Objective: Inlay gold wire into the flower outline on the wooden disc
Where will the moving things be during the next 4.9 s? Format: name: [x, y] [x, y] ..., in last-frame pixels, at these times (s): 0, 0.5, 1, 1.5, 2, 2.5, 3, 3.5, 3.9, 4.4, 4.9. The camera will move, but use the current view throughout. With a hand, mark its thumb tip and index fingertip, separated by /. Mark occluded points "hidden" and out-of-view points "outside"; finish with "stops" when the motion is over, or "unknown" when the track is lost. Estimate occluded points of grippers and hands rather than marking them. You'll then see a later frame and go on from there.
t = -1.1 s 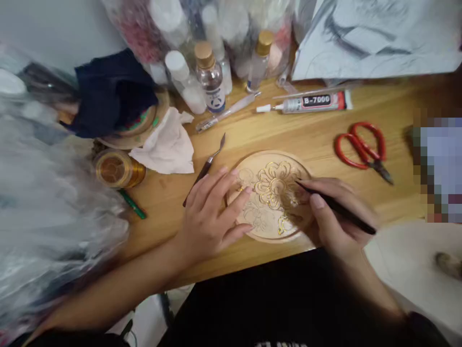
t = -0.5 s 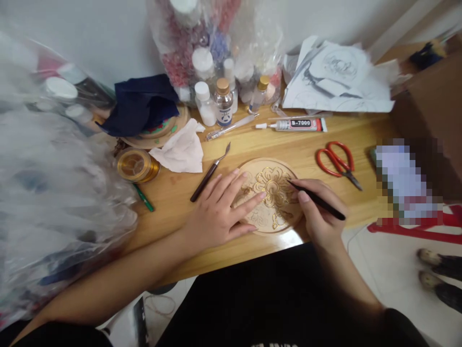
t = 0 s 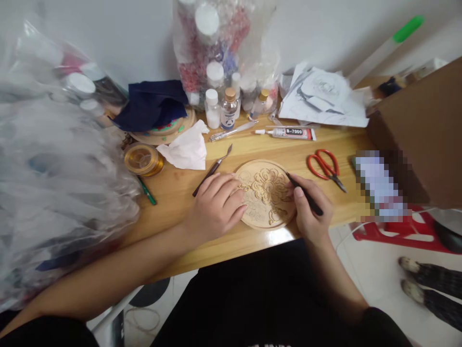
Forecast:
black tweezers: [305, 194] [302, 195] [301, 197] [303, 192] [270, 202] [268, 201] [265, 203] [266, 201] [266, 202] [271, 199] [265, 203]
left hand: [246, 205]/[244, 196] [246, 206]/[247, 194] [248, 209]/[248, 196] [240, 199]/[242, 183] [242, 200]/[244, 193] stops
right hand: [294, 191]/[291, 175] [293, 191]/[286, 180] [293, 191]/[286, 181] [291, 193]/[294, 174] [263, 205]/[257, 188] [258, 203]/[251, 188] [255, 202]/[249, 192] [257, 200]/[250, 193] [257, 201]/[249, 192] [262, 196]/[255, 190] [257, 203]/[249, 193]

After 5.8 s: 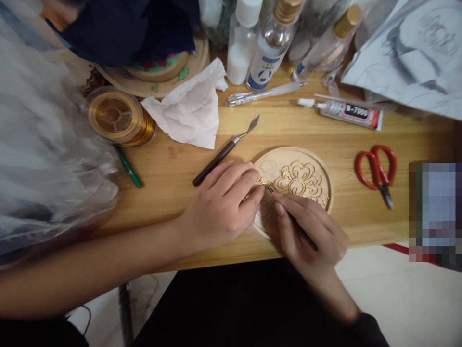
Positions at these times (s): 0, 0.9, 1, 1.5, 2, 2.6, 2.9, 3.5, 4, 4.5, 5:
black tweezers: [292, 218] [341, 215] [330, 222] [301, 219] [301, 217] [300, 217] [302, 215] [303, 214] [303, 214] [302, 215] [300, 217]
left hand: [258, 200]/[261, 191] [265, 215]/[266, 199] [268, 217]/[266, 203] [263, 211]/[262, 197] stops
right hand: [278, 208]/[272, 199] [312, 205]/[331, 184] [298, 209]/[306, 193] [277, 211]/[281, 203] [277, 208]/[279, 201] [276, 207]/[277, 203] [276, 205]/[279, 202] [277, 206]/[279, 202] [276, 207]/[279, 203] [277, 207]/[279, 202] [275, 208]/[274, 203]

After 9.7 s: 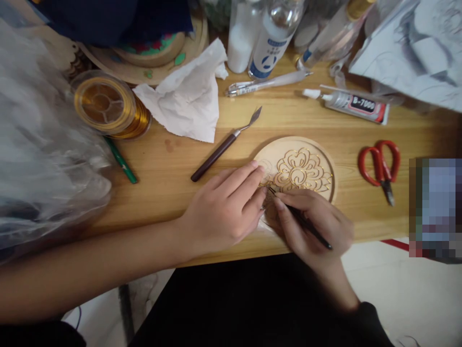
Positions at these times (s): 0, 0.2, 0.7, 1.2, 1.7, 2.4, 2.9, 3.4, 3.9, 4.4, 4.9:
black tweezers: [300, 218] [301, 217] [304, 219] [301, 217] [300, 218] [309, 214] [305, 215] [301, 217] [302, 220] [301, 219] [297, 219]

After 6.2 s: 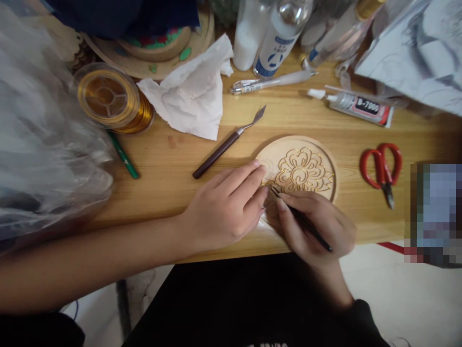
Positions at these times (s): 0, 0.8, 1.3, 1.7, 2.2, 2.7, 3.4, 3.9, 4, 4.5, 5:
black tweezers: [301, 219] [299, 222] [305, 223] [302, 216] [304, 214] [305, 214] [308, 214] [316, 214] [322, 213] [305, 214] [304, 215]
right hand: [278, 205]/[280, 203] [279, 205]/[282, 206] [282, 205]/[286, 205] [279, 206]/[283, 201] [279, 205]/[281, 194] [281, 203]/[281, 196] [283, 202]/[282, 195] [290, 199]/[292, 195] [295, 197]/[297, 194] [280, 202]/[280, 195] [279, 204]/[278, 196]

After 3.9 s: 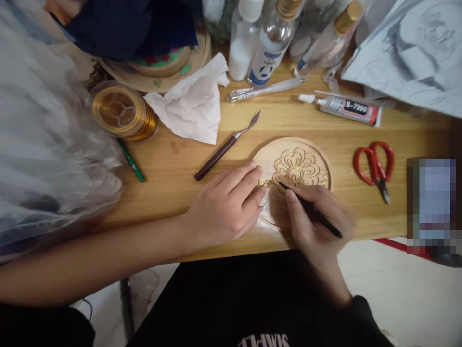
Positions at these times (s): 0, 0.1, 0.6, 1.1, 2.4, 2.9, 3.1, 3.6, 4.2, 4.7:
black tweezers: [310, 209] [316, 208] [300, 210] [300, 210] [312, 211] [302, 209] stops
right hand: [286, 197]/[287, 192] [291, 195]/[291, 191] [277, 200]/[276, 192] [276, 202]/[274, 194] [282, 204]/[281, 201] [279, 201]/[278, 192] stops

